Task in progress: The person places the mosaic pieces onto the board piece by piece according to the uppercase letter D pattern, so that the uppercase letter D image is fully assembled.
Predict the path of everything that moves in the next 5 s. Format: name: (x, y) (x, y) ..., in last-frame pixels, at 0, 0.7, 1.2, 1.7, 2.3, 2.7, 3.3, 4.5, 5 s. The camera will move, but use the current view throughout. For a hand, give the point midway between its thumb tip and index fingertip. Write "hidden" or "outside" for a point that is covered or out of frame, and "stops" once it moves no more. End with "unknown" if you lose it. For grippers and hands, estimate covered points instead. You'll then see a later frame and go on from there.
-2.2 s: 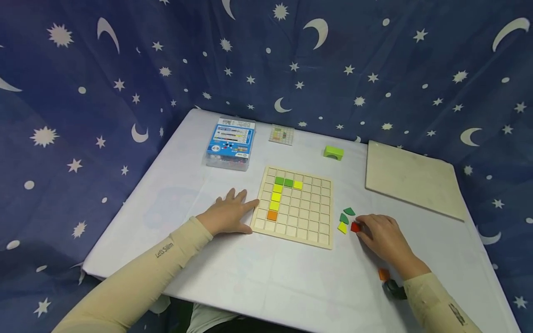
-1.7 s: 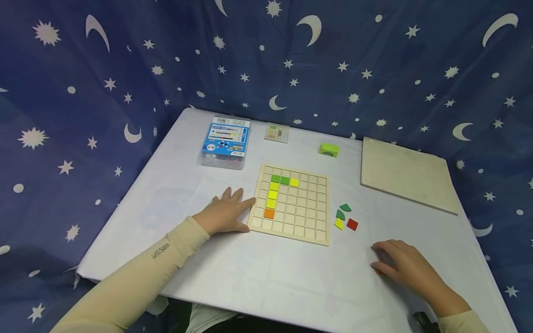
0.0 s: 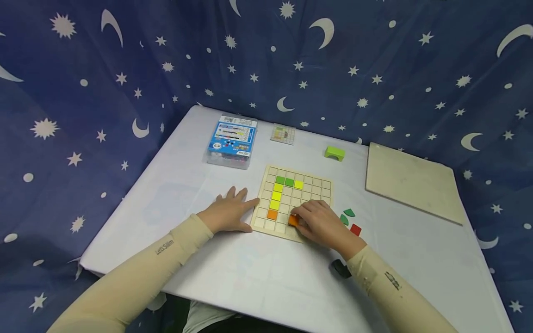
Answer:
orange square tile: (293, 221) (283, 217) stops
yellow quarter-circle tile: (343, 228) (343, 228) (343, 228) (343, 228) (340, 226) (338, 223) (340, 225) (294, 220) (291, 219)
right hand: (294, 222) (284, 216) (344, 221) (349, 228) (337, 227) (335, 224) (336, 226) (290, 219) (288, 218)

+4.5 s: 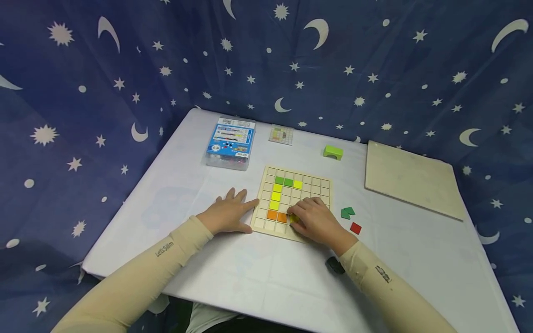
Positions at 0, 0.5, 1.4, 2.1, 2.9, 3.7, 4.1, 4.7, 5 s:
red square tile: (356, 228) (356, 228) (356, 228) (355, 227) (323, 209) (304, 202) stops
right hand: (289, 218) (288, 218) (305, 217) (359, 231) (322, 211) (302, 203) (314, 202) (355, 212) (349, 211)

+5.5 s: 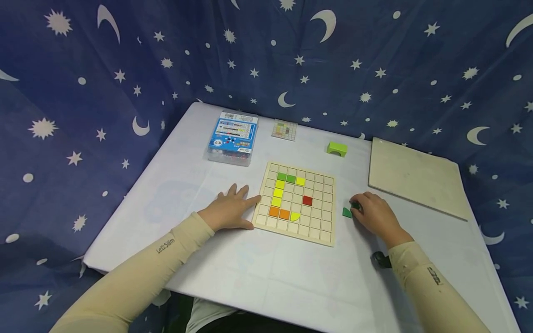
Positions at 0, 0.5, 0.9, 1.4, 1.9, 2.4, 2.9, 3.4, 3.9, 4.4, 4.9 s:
green quarter-circle tile: (355, 204) (355, 205) (329, 206) (306, 209) stops
green quarter-circle tile: (346, 213) (346, 213) (346, 213) (346, 213) (346, 213) (346, 213) (345, 214) (348, 214) (348, 214) (348, 213) (334, 200)
right hand: (351, 206) (351, 206) (324, 207) (303, 211) (307, 211) (338, 208) (344, 216) (346, 216) (346, 217) (345, 215) (331, 201)

